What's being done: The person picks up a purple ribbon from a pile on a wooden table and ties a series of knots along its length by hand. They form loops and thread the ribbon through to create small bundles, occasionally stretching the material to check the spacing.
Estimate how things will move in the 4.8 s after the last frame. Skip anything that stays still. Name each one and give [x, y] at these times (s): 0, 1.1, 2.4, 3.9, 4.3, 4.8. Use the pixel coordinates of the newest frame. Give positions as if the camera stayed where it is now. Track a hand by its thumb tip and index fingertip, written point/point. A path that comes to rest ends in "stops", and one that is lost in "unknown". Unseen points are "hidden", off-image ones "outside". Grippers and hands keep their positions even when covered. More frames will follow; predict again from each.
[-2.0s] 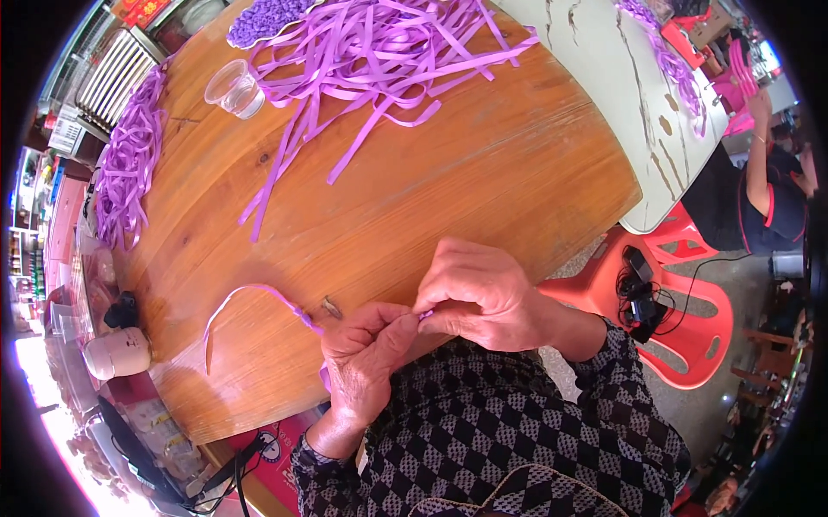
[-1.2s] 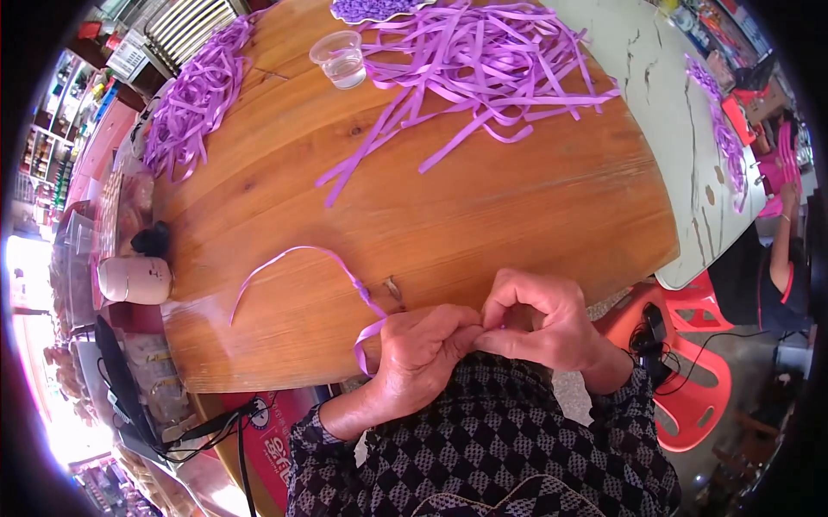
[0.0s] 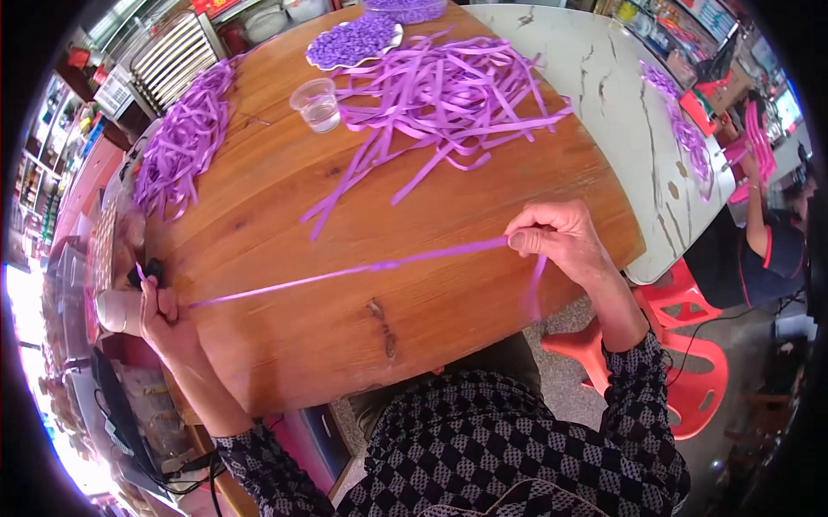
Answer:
purple ribbon: [382, 266] [351, 304] [346, 325] [326, 320] [349, 331] [351, 335]
left hand: [148, 281]/[157, 272] [446, 337]/[444, 304] [438, 315]/[441, 324] [428, 341]/[421, 310] [460, 337]/[455, 325] [450, 321]/[447, 315]
right hand: [508, 242]/[505, 239] [471, 337]/[458, 321] [462, 322]/[462, 298] [474, 341]/[479, 332] [480, 330]/[487, 320] [469, 332]/[471, 288]

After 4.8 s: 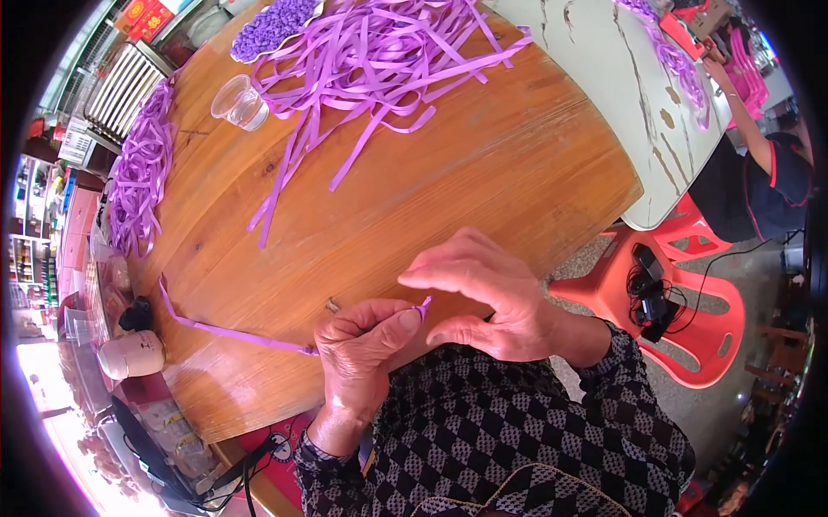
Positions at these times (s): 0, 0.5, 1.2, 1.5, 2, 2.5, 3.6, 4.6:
purple ribbon: [305, 349] [299, 352] [305, 362] [307, 365] [310, 366] [309, 368] [308, 370] [289, 326]
left hand: [409, 316]/[408, 307] [405, 316]/[403, 318] [415, 319]/[419, 311] [410, 313]/[415, 309] [415, 308]/[419, 305] [417, 305]/[415, 307] [415, 323]/[413, 319] [432, 179]/[420, 176]
right hand: [430, 327]/[418, 281] [433, 321]/[439, 310] [432, 320]/[432, 308] [433, 323]/[430, 301] [439, 307]/[439, 301] [427, 321]/[424, 296] [435, 324]/[438, 313] [333, 514]/[283, 462]

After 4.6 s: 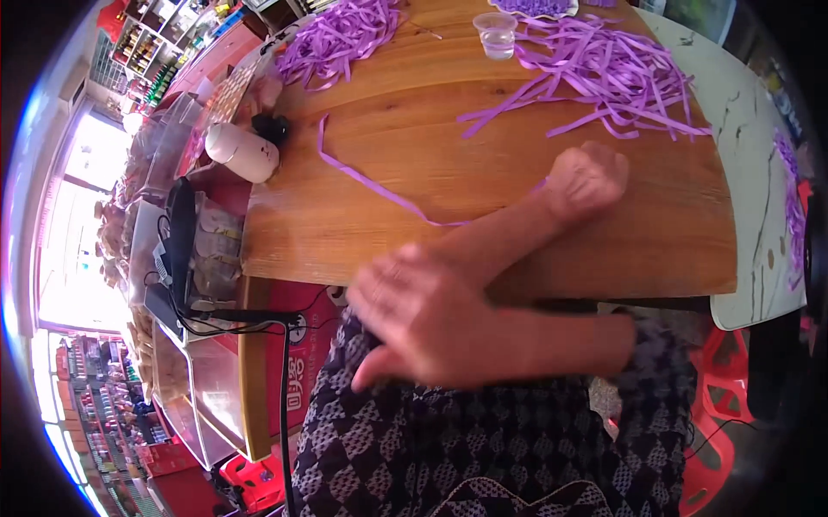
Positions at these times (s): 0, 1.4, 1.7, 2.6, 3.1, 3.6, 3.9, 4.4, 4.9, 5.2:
purple ribbon: [424, 218] [537, 248] [554, 247] [568, 187] [578, 184] [606, 169] [608, 172] [608, 172] [616, 173] [620, 173]
left hand: [610, 181]/[606, 172] [547, 254]/[545, 200] [546, 252]/[549, 242] [301, 176]/[299, 192] [317, 161]/[327, 153] [548, 237]/[552, 222] [567, 254]/[557, 237] [556, 252]/[549, 239] [555, 263]/[564, 228] [553, 248]/[555, 233]
right hand: [371, 389]/[364, 308] [546, 269]/[545, 231] [559, 259]/[564, 235] [749, 231]/[749, 226] [744, 218]/[734, 207] [565, 259]/[565, 206] [561, 262]/[561, 208] [564, 261]/[567, 251] [580, 248]/[585, 244] [576, 244]/[581, 240]

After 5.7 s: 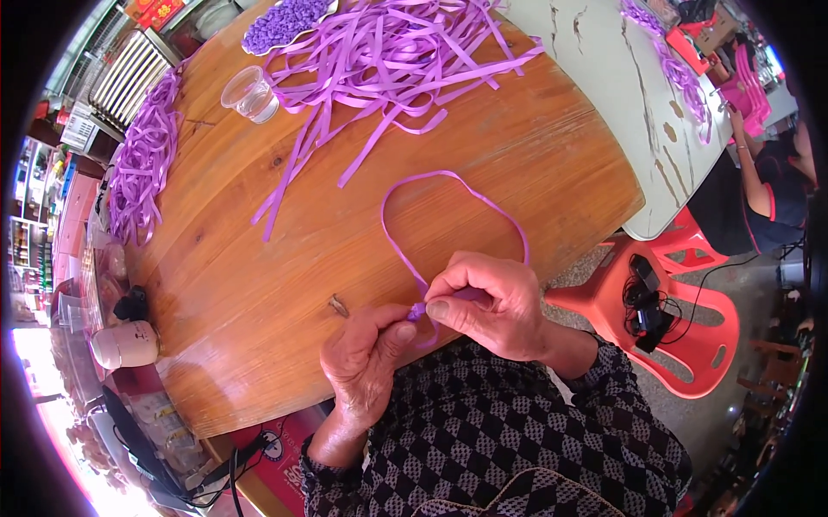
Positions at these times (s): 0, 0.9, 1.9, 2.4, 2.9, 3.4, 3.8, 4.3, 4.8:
purple ribbon: [454, 176] [457, 178] [459, 171] [461, 170] [465, 178] [471, 177] [471, 181] [471, 187] [477, 189]
left hand: [411, 325]/[407, 308] [408, 324]/[405, 310] [417, 328]/[407, 315] [419, 324]/[407, 314] [428, 325]/[410, 318] [426, 332]/[406, 323] [424, 337]/[410, 328] [420, 328]/[414, 313] [418, 334]/[410, 319]
right hand: [433, 310]/[434, 301] [434, 319]/[432, 309] [428, 327]/[427, 317] [429, 320]/[427, 311] [429, 318]/[432, 315] [433, 319]/[431, 322] [427, 332]/[429, 329] [432, 313]/[431, 322] [433, 326]/[437, 325]

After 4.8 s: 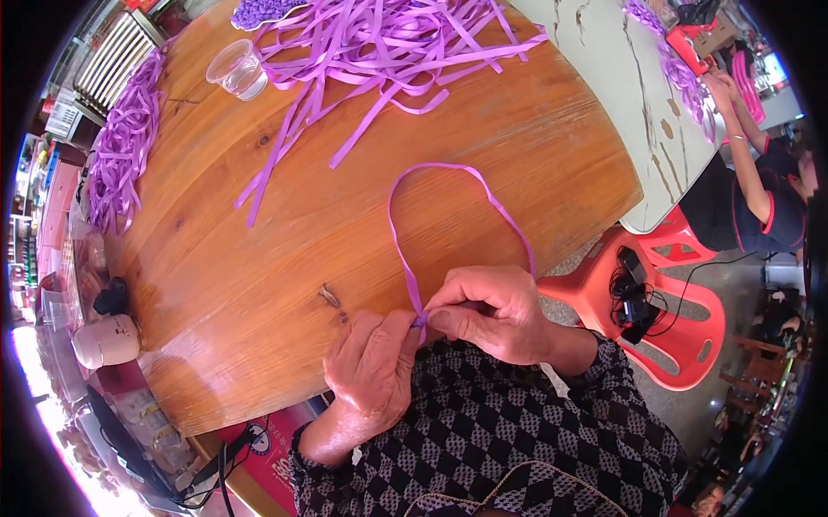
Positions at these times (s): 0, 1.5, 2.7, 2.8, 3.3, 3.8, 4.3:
purple ribbon: [476, 174] [476, 183] [659, 143] stops
purple ribbon: hidden hidden [401, 110] [405, 136] [385, 171] [393, 202] [385, 210]
left hand: [415, 328]/[407, 312] [411, 309]/[410, 284] [382, 295]/[365, 258] [433, 320]/[411, 262] [343, 314]/[361, 288] [411, 334]/[400, 311] [394, 315]/[377, 310]
right hand: [432, 319]/[435, 318] [444, 294]/[435, 285] [428, 218]/[417, 214] [425, 292]/[416, 284] [449, 284]/[445, 274] [406, 316]/[407, 306] [395, 304]/[392, 289]

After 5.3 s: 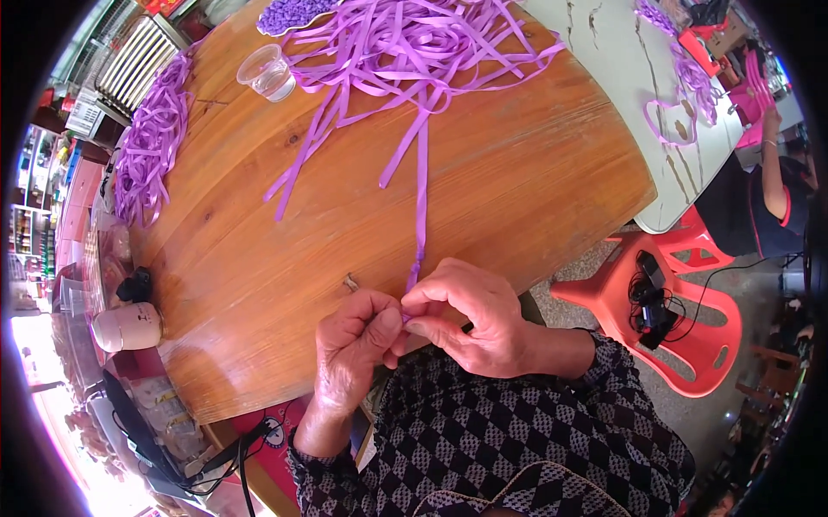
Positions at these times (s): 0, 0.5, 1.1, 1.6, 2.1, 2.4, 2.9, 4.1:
left hand: [394, 306]/[402, 319] [403, 315]/[397, 309] [408, 322]/[414, 327] [409, 301]/[413, 292] [400, 307]/[386, 272] [414, 323]/[406, 298] [412, 314]/[408, 298] [437, 306]/[435, 296]
right hand: [416, 318]/[413, 302] [420, 324]/[414, 301] [425, 318]/[416, 294] [430, 297]/[436, 282] [437, 296]/[444, 283] [439, 295]/[450, 288] [439, 298]/[452, 289] [453, 316]/[464, 292]

